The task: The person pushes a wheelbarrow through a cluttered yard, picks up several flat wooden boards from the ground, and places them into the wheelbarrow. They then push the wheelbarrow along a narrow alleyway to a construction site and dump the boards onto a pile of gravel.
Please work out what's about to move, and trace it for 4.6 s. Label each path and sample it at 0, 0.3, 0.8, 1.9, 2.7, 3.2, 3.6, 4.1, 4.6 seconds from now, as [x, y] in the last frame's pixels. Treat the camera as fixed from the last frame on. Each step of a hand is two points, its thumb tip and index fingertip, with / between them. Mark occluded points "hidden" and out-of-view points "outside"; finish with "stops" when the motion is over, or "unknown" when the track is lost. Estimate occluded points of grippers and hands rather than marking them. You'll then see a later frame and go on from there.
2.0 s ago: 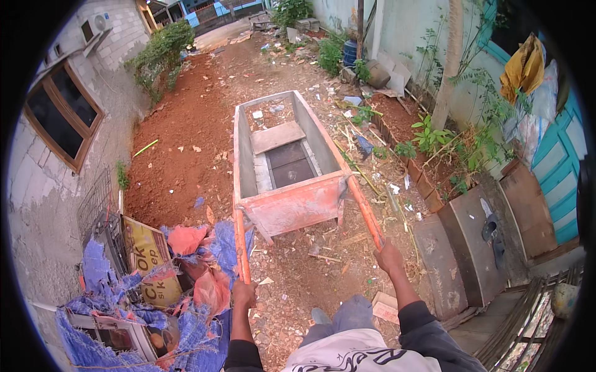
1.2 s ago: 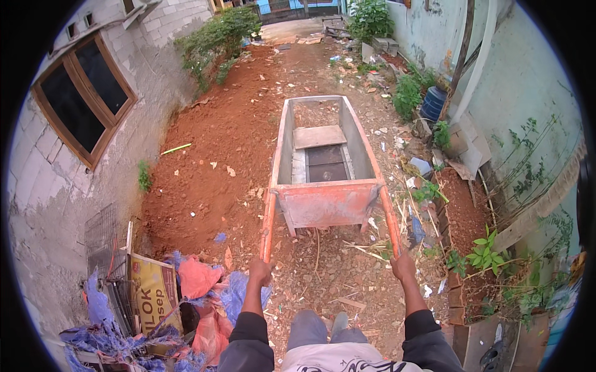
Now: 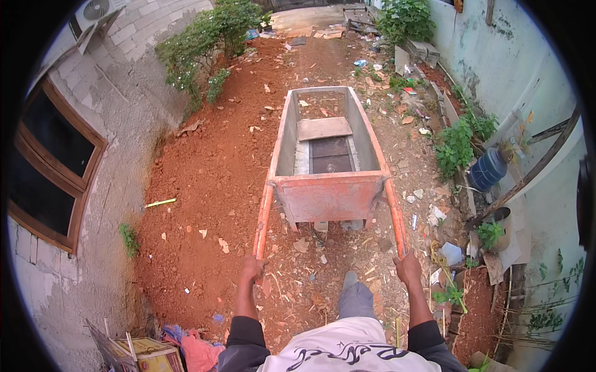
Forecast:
orange wheelbarrow cart: [327, 162] [322, 125] [319, 91] [316, 45] [312, 33] [312, 29] [310, 23] [309, 20] [307, 16]
left hand: [268, 265]/[258, 265] [266, 228]/[255, 226] [266, 159]/[258, 158] [281, 84]/[276, 84] [295, 56]/[290, 57] [292, 51]/[288, 52] [293, 40]/[289, 41] [297, 33]/[293, 35] [293, 29]/[290, 30]
right hand: [395, 265]/[408, 259] [385, 213]/[397, 207] [366, 152]/[376, 151] [348, 70]/[355, 71] [347, 50]/[353, 52] [339, 42]/[344, 43] [335, 34]/[339, 35] [334, 28]/[338, 29] [327, 24]/[330, 24]

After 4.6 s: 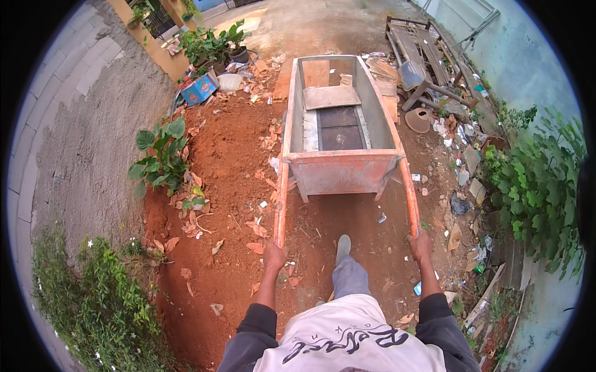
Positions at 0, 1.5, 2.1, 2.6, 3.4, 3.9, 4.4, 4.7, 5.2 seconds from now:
orange wheelbarrow cart: [339, 138] [325, 39] [319, 25] [316, 14] [315, 6] [313, 11] [321, 12] [320, 8] [316, 6]
left hand: [286, 248]/[276, 244] [291, 54]/[283, 56] [294, 26]/[289, 29] [294, 9]/[289, 10] outside outside [315, 28]/[308, 33] [335, 47]/[338, 52] [331, 39]/[333, 44]
right hand: [408, 239]/[418, 234] [362, 47]/[366, 48] [351, 24]/[357, 26] [344, 7]/[349, 6] outside outside outside outside [334, 25]/[332, 28]

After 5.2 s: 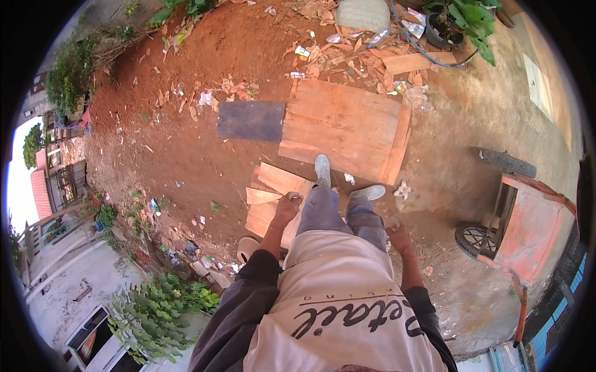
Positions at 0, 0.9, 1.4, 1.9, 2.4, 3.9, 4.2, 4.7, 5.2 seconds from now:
long dark gray sheet: [251, 121] [251, 121] [251, 121] [251, 121] [251, 121] [245, 129] [240, 123] stops
left hand: [302, 197]/[299, 195] [293, 240]/[294, 241] [281, 231]/[282, 232] [256, 206]/[253, 205] [251, 200]/[244, 195] [248, 200]/[245, 197] stops
right hand: [390, 228]/[396, 221] [386, 187]/[388, 180] [402, 191]/[405, 182] [344, 193]/[347, 190] [266, 180]/[269, 177] [269, 140]/[274, 136] [262, 136]/[267, 131] [274, 138]/[280, 134] [287, 145]/[283, 142]

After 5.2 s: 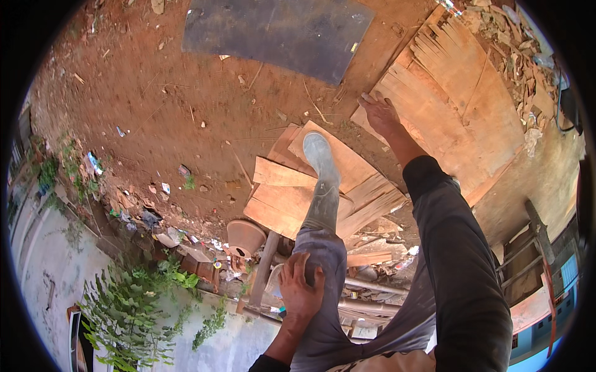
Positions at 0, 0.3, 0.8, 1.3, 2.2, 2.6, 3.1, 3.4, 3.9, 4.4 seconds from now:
large plywood board: [445, 104] [442, 103] [448, 102] [417, 87] [416, 93] stops
left hand: [319, 270]/[307, 254] [317, 272]/[305, 255] [313, 267]/[302, 251] [307, 268]/[297, 255] [318, 255]/[304, 241] [333, 260]/[318, 246] [346, 276]/[334, 258] [341, 285]/[331, 274] [480, 319]/[478, 306] [426, 310]/[416, 297]
right hand: [370, 109]/[361, 99] [365, 112]/[358, 104] [365, 123]/[365, 123] [315, 118]/[311, 103] [343, 234]/[344, 217] [409, 258]/[410, 240] [471, 286]/[475, 273] [452, 286]/[454, 280] [476, 302]/[473, 293] [511, 280]/[509, 269]

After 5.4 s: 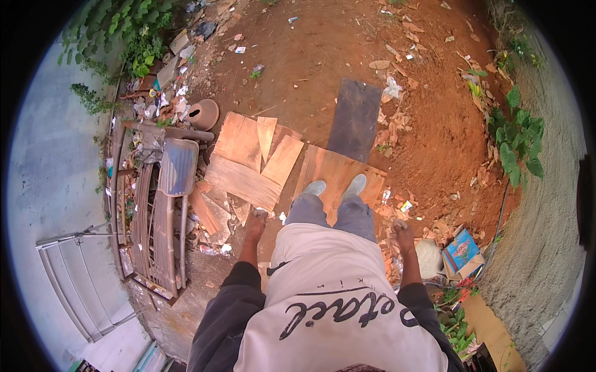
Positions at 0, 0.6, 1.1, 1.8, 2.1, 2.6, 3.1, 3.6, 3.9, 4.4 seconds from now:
left hand: [267, 213]/[267, 215] [285, 209]/[286, 208] [274, 236]/[274, 235] [342, 286]/[341, 284] [316, 331]/[316, 332] outside outside outside stops
right hand: [394, 226]/[393, 221] [414, 221]/[413, 219] [396, 173]/[394, 173] [362, 150]/[359, 149] [343, 160]/[341, 159] [290, 213]/[289, 211] [280, 243]/[283, 238] [225, 281]/[226, 278] [229, 298]/[229, 296] [254, 358]/[255, 356]

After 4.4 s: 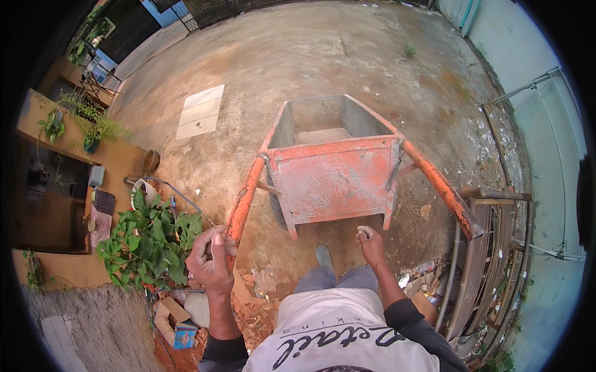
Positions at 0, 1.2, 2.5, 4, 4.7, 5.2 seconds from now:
orange wheelbarrow cart: [331, 166] [326, 169] [329, 160] [416, 306] stops
black rectangular tray panel: hidden [330, 167] [320, 91] [398, 331] outside outside
left hand: [218, 235]/[222, 227] [183, 284]/[189, 280] [195, 267]/[195, 252] [420, 273]/[410, 244] [381, 299]/[379, 296] [408, 291]/[406, 288]
right hand: [362, 234]/[361, 231] [334, 190]/[338, 185] [316, 70]/[316, 70] [401, 348]/[399, 347] outside outside

